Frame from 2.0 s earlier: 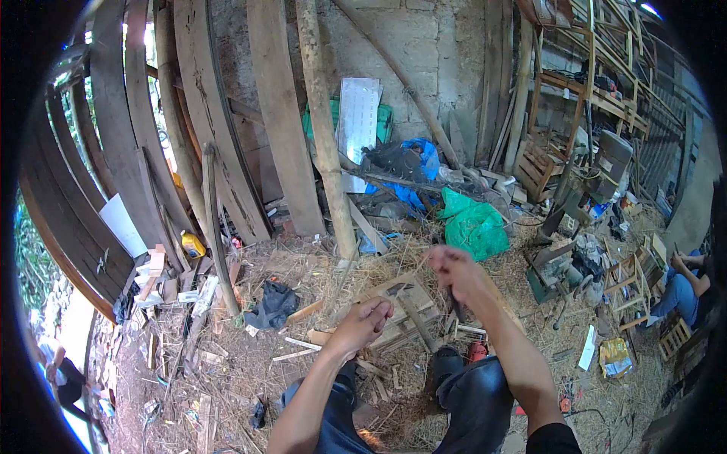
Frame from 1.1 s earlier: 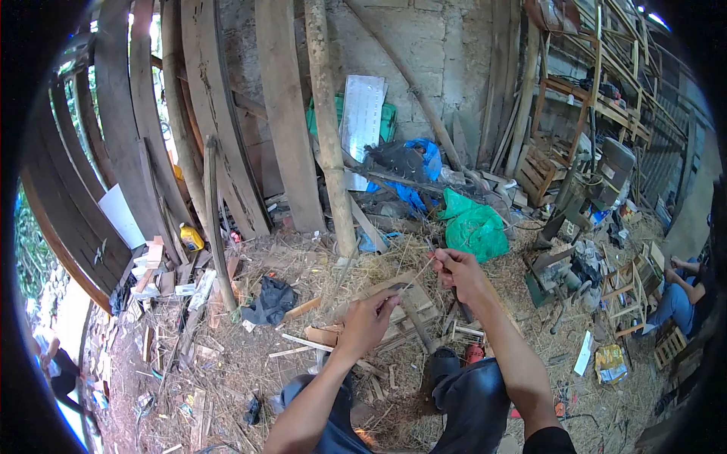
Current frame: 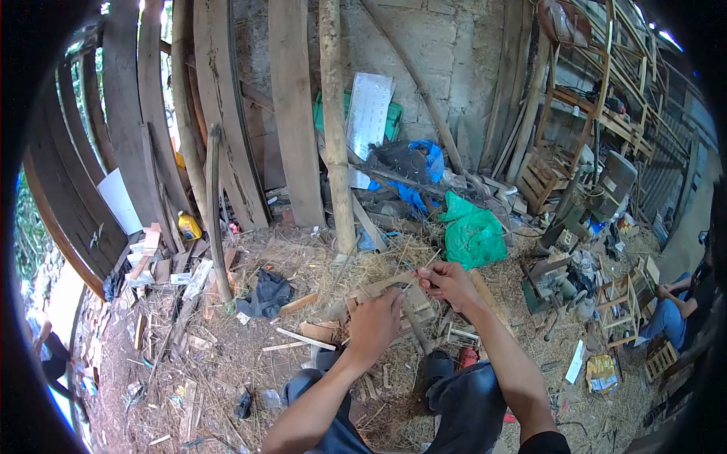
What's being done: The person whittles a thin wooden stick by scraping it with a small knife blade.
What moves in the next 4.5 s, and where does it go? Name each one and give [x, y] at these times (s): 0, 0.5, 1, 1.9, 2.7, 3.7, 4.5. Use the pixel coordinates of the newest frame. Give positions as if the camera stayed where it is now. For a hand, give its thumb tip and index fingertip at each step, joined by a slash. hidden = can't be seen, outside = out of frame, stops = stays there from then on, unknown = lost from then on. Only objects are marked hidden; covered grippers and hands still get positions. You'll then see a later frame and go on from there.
small knife with dark handle: [438, 292] [435, 310] [443, 298] [435, 288] [433, 297] [423, 301] [437, 297]
thin wooden stick: [416, 278] [406, 275] [406, 282] [413, 281] [395, 278] [391, 308] [411, 297]
left hand: [402, 297]/[399, 297] [389, 299]/[388, 295] [388, 301]/[387, 298] [398, 300]/[396, 301] [380, 285]/[380, 285] [390, 292]/[388, 277] [412, 312]/[408, 271]
right hand: [422, 269]/[418, 278] [412, 279]/[411, 288] [430, 262]/[422, 266] [421, 270]/[417, 278] [426, 259]/[413, 263] [409, 286]/[411, 276] [428, 265]/[417, 261]

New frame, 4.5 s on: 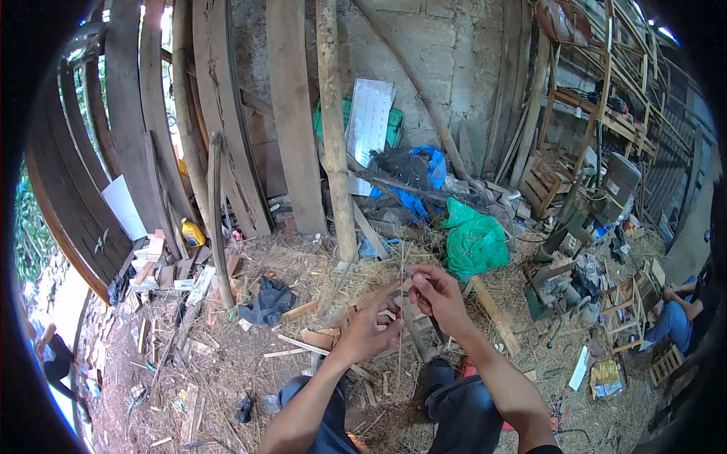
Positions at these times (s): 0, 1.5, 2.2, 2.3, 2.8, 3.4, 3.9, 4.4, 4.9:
small knife with dark handle: [428, 309] [429, 292] [416, 281] [410, 289] [413, 288] [410, 288] [433, 280] [412, 282] [448, 275]
thin wooden stick: [401, 309] [400, 291] [363, 274] [362, 273] [371, 297] [391, 303] [385, 301] [385, 303] [373, 302]
left hand: [403, 323]/[399, 282] [399, 299]/[398, 298] [364, 279]/[364, 277] [366, 276]/[367, 271] [376, 284]/[378, 263] [396, 303]/[404, 289] [387, 302]/[393, 283] [390, 305]/[397, 288] [376, 304]/[379, 283]
right hand: [418, 276]/[408, 272] [415, 279]/[410, 285] [415, 276]/[406, 284] [405, 281]/[401, 284] [406, 283]/[406, 275] [411, 291]/[411, 283] [426, 283]/[428, 278] [411, 285]/[415, 279] [442, 270]/[445, 272]

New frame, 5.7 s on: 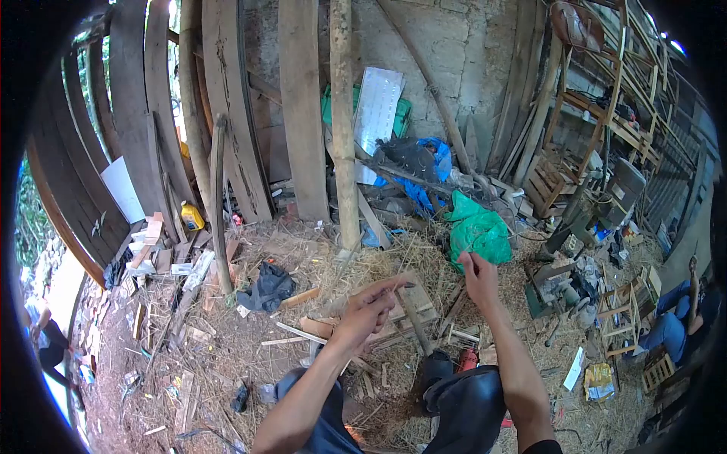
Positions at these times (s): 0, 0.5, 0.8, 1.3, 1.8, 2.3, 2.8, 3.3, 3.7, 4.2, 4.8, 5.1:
small knife with dark handle: [471, 261] [434, 265] [426, 277] [432, 276] [458, 258] [430, 289] [428, 291] [428, 299] [424, 296] [426, 293] [463, 286] [405, 285]
thin wooden stick: [387, 300] [395, 300] [394, 300] [390, 299] [388, 295] [393, 298] [400, 293] [393, 289] [398, 289] [405, 287] [399, 282] [381, 267]
left hand: [394, 299]/[403, 284] [399, 298]/[404, 279] [397, 294]/[405, 278] [396, 292]/[404, 274] [392, 295]/[400, 271] [396, 290]/[405, 292] [398, 296]/[402, 303] [389, 293]/[391, 292] [394, 297]/[397, 302] [399, 295]/[403, 296] [388, 291]/[392, 295] [384, 266]/[387, 265]
right hand: [464, 255]/[464, 260] [428, 270]/[430, 263] [422, 281]/[424, 272] [429, 272]/[432, 270] [457, 256]/[459, 258] [425, 269]/[415, 263] [420, 279]/[414, 282] [418, 272]/[409, 270] [411, 277]/[402, 282] [413, 275]/[410, 280] [457, 262]/[453, 265] [395, 296]/[403, 291]

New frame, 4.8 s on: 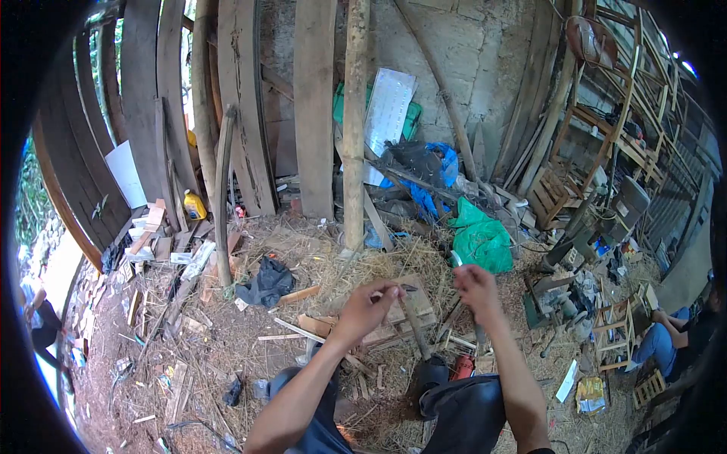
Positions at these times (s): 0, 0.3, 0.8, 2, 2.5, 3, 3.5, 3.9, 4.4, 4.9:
small knife with dark handle: [468, 293] [412, 289] [449, 283] [457, 302] [444, 308] [451, 300] [476, 292] [441, 265] [450, 273] [435, 287]
thin wooden stick: [407, 286] [390, 270] [367, 264] [445, 270] [445, 265] [444, 271] [422, 277] [414, 220] [435, 269] [402, 243]
left hand: [396, 294]/[400, 298] [393, 269]/[396, 268] [359, 262]/[361, 263] [408, 307]/[410, 310] [414, 305]/[413, 304] [418, 305]/[416, 303] [381, 283]/[387, 293] [387, 275]/[397, 279] [417, 297]/[422, 300] [389, 279]/[396, 266]
right hand: [464, 269]/[460, 272] [401, 299]/[409, 294] [435, 285]/[442, 281] [445, 272]/[438, 276] [429, 285]/[427, 294] [437, 283]/[437, 290] [475, 269]/[467, 277] [438, 263]/[429, 266] [443, 258]/[433, 261] [431, 284]/[430, 276]

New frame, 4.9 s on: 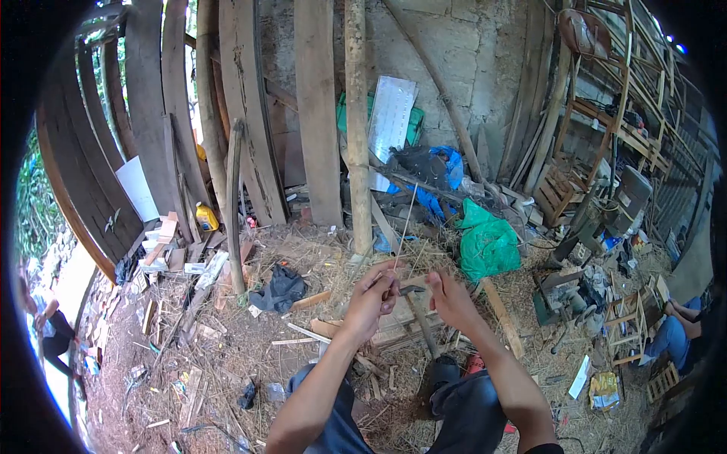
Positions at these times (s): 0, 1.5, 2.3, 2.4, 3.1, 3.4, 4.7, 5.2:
small knife with dark handle: [437, 284] [427, 279] [436, 274] [423, 281] [431, 286] [425, 291] [460, 278] [472, 272]
thin wooden stick: [402, 242] [419, 261] [416, 255] [422, 256] [425, 267] [425, 268] [427, 273] [418, 270]
left hand: [391, 275]/[397, 264] [409, 289]/[416, 272] [404, 281]/[411, 267] [408, 285]/[415, 273] [413, 292]/[417, 279] [413, 292]/[417, 274] [415, 295]/[422, 275] [404, 292]/[412, 275]
right hand: [433, 280]/[433, 273] [440, 267]/[446, 273] [429, 279]/[433, 277] [420, 289]/[424, 281] [431, 283]/[438, 290] [426, 286]/[435, 291] [459, 272]/[461, 281] [467, 272]/[468, 271]

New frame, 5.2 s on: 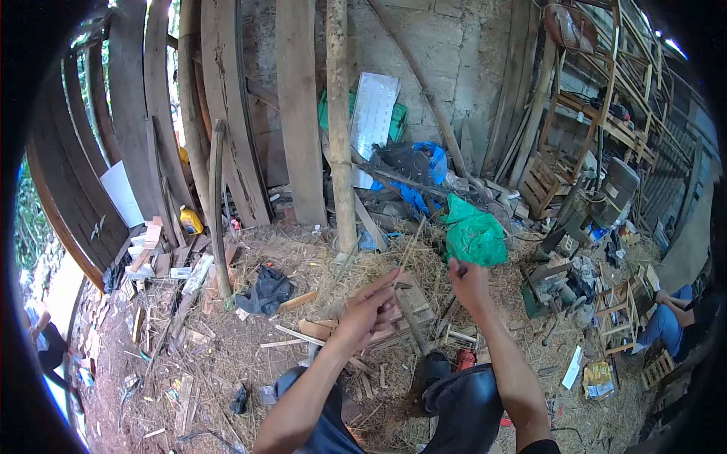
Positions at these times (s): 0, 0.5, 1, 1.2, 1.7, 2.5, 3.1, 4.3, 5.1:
small knife with dark handle: [459, 268] [443, 273] [452, 275] [437, 276] [439, 272] [415, 277] [433, 278] [441, 286] [457, 280]
thin wooden stick: [402, 268] [413, 281] [421, 265] [399, 257] [382, 257] [402, 265] [400, 272] [417, 273] [397, 280]
left hand: [389, 290]/[397, 273] [401, 300]/[404, 298] [401, 297]/[401, 297] [388, 286]/[390, 284] [377, 280]/[383, 262] [393, 284]/[401, 278] [390, 286]/[392, 279] [404, 298]/[410, 295] [392, 290]/[399, 277]
right hand: [453, 268]/[455, 267] [437, 275]/[441, 280] [452, 271]/[457, 279] [426, 274]/[438, 279] [430, 262]/[428, 270] [412, 279]/[420, 279] [427, 268]/[432, 280] [443, 251]/[430, 249] [449, 259]/[449, 262]

